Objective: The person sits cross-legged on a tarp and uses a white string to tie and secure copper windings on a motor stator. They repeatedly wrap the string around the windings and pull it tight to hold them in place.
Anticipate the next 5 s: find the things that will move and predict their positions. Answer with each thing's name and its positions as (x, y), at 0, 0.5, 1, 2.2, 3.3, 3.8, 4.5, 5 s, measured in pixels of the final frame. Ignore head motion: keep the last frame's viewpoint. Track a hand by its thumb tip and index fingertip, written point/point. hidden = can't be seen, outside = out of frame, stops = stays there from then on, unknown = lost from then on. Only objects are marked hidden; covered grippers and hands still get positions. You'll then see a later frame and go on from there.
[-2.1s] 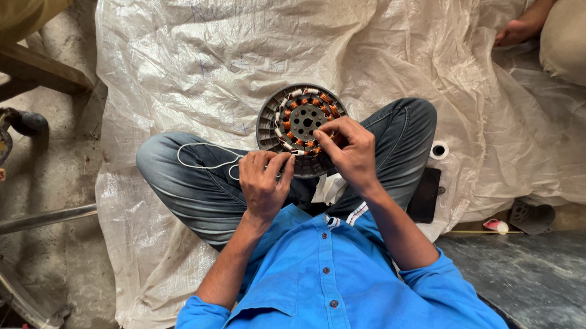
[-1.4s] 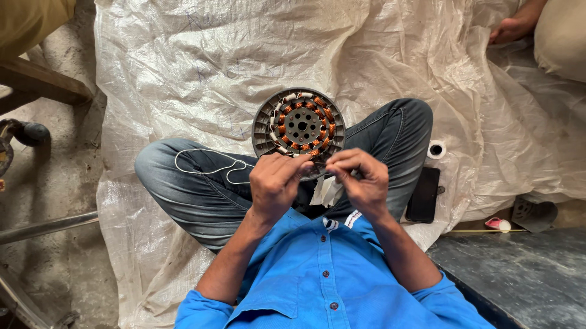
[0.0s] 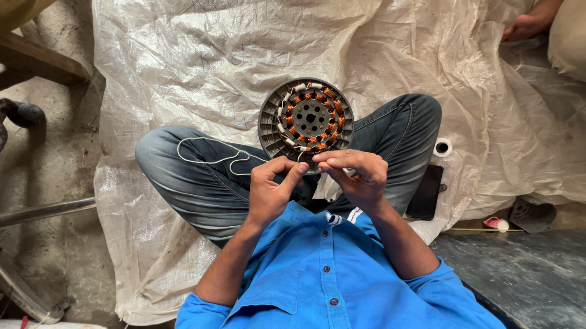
white string: (209, 162) (207, 164) (208, 164) (213, 164) (341, 155) (318, 158) (330, 155) (363, 155)
left hand: (305, 167)/(305, 171) (312, 171)/(301, 162) (305, 168)/(299, 167) (306, 178)/(303, 174) (287, 171)/(304, 170) (297, 180)/(311, 178) (307, 196)/(318, 193) (302, 168)/(315, 164)
right hand: (322, 167)/(328, 160) (326, 141)/(331, 140) (322, 136)/(327, 135) (311, 182)/(314, 169) (500, 163)/(492, 151) (323, 167)/(330, 160) (336, 161)/(345, 152) (316, 176)/(313, 164)

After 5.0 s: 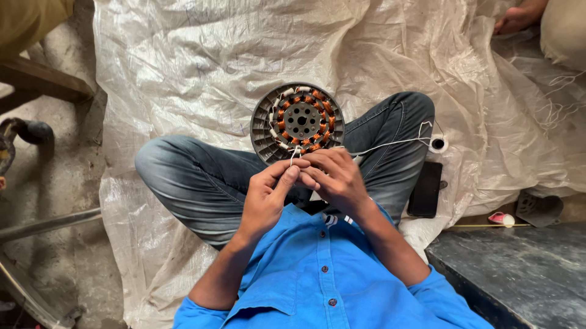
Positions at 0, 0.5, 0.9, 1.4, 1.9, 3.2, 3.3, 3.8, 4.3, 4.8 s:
white string: (355, 154) (354, 151) (365, 147) (367, 148) (331, 141) (387, 124) (386, 118) (388, 122) stops
left hand: (295, 170)/(308, 165) (293, 119)/(294, 106) (297, 154)/(298, 146) (298, 156)/(301, 146) (300, 159)/(301, 146) (297, 160)/(298, 148) (298, 160)/(299, 148) (300, 162)/(299, 149) stops
right hand: (311, 177)/(307, 166) (308, 169)/(314, 165) (307, 145)/(309, 141) (306, 140)/(312, 136) (315, 162)/(328, 150) (417, 136)/(437, 125) (364, 154)/(379, 135) (316, 175)/(319, 169) (317, 161)/(313, 154) (317, 153)/(321, 147)

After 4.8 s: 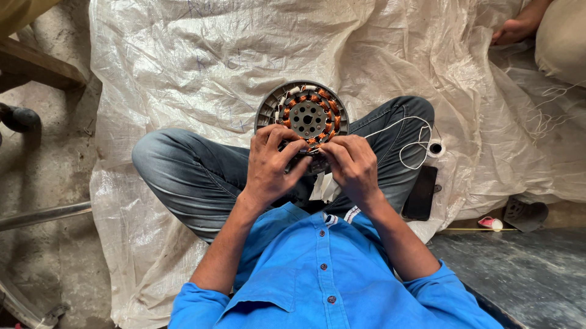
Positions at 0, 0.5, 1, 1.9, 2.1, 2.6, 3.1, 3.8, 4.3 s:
white string: (392, 125) (392, 125) (398, 126) (402, 133) (400, 134) (397, 132) (404, 133) (411, 130) (408, 129)
left hand: (308, 161)/(303, 146) (314, 157)/(307, 144) (311, 156)/(307, 146) (312, 157)/(305, 145) (313, 156)/(304, 146) (310, 157)/(304, 145) (325, 154)/(317, 146) (331, 153)/(327, 146) (332, 151)/(326, 145)
right hand: (322, 151)/(326, 145) (322, 150)/(328, 145) (321, 156)/(324, 149) (323, 156)/(325, 148) (320, 157)/(322, 148) (321, 155)/(323, 146) (333, 157)/(337, 150) (337, 156)/(342, 149) (338, 154)/(343, 146)

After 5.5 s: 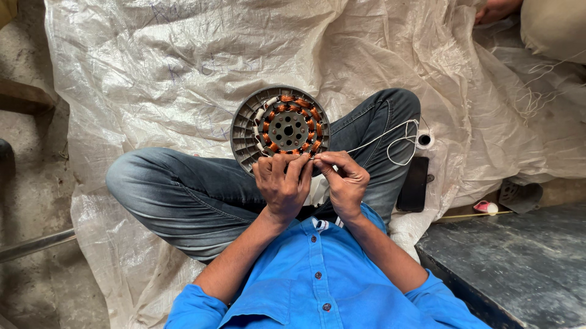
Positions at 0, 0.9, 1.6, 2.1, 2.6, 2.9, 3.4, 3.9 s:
white string: (390, 131) (388, 131) (386, 132) (387, 152) (361, 169) (361, 171) (355, 157) (359, 155)
motor stator with copper windings: (288, 131) (288, 131) (288, 130) (282, 131) (278, 134) (281, 136) (277, 134) (276, 135)
left hand: (311, 159)/(305, 155) (310, 160)/(304, 156) (310, 161)/(303, 156) (296, 168)/(291, 158) (280, 173)/(280, 164) (280, 174)/(281, 166) (283, 176)/(276, 168) (282, 167)/(279, 161)
right hand: (318, 165)/(321, 158) (321, 161)/(323, 154) (321, 161)/(315, 152) (316, 194)/(318, 185) (305, 200)/(298, 207) (292, 211)/(293, 211) (274, 126)/(275, 129) (296, 190)/(302, 182)

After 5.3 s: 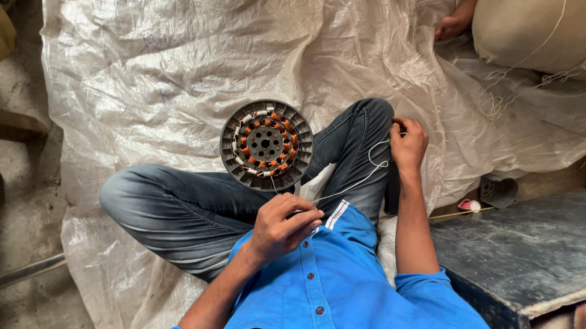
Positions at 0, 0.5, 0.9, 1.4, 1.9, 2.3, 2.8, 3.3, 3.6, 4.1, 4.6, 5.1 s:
white string: (353, 186) (357, 156) (361, 170) (349, 179) (352, 174) (358, 172) (352, 177) (347, 179) (345, 179) (347, 180) (348, 180) (272, 218)
left hand: (320, 223)/(319, 214) (299, 212)/(297, 194) (280, 212)/(277, 206) (254, 192)/(265, 199) (270, 190)/(267, 188) (275, 188)/(267, 189) (274, 186)/(267, 188) (273, 190)/(267, 192) (271, 192)/(263, 194) (258, 189)/(259, 182) (277, 211)/(280, 204) (312, 233)/(315, 227)
right hand: (395, 122)/(397, 115) (330, 186)/(320, 179) (305, 193)/(299, 176) (288, 203)/(290, 198) (286, 191)/(286, 181) (297, 178)/(298, 176) (287, 159)/(290, 156) (277, 155)/(278, 152) (269, 156)/(270, 152) (263, 159)/(263, 152) (270, 174)/(268, 157) (293, 289)/(284, 278)

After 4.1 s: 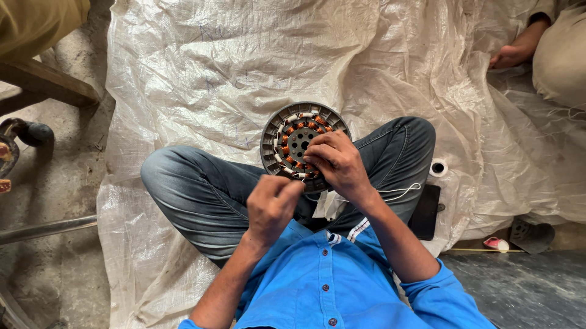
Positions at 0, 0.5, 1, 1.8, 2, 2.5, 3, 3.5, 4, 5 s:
white string: (388, 196) (390, 196) (306, 218) (341, 183) (381, 174) (330, 181) (378, 190) (368, 192) (323, 183) (321, 179)
left hand: (296, 188)/(300, 181) (312, 212)/(316, 205) (341, 241)/(345, 236) (332, 240)/(347, 230) (316, 221)/(335, 213) (311, 217)/(331, 207) (305, 219)/(321, 208) (301, 201)/(321, 201) (296, 138)/(284, 148) (306, 183)/(306, 170)
right hand: (307, 159)/(308, 153) (311, 175)/(314, 158) (320, 291)/(314, 278) (420, 202)/(418, 198) (545, 177)/(550, 172) (330, 193)/(341, 176) (505, 154)/(507, 160) (315, 203)/(308, 190) (317, 194)/(320, 189) (320, 173)/(334, 160)

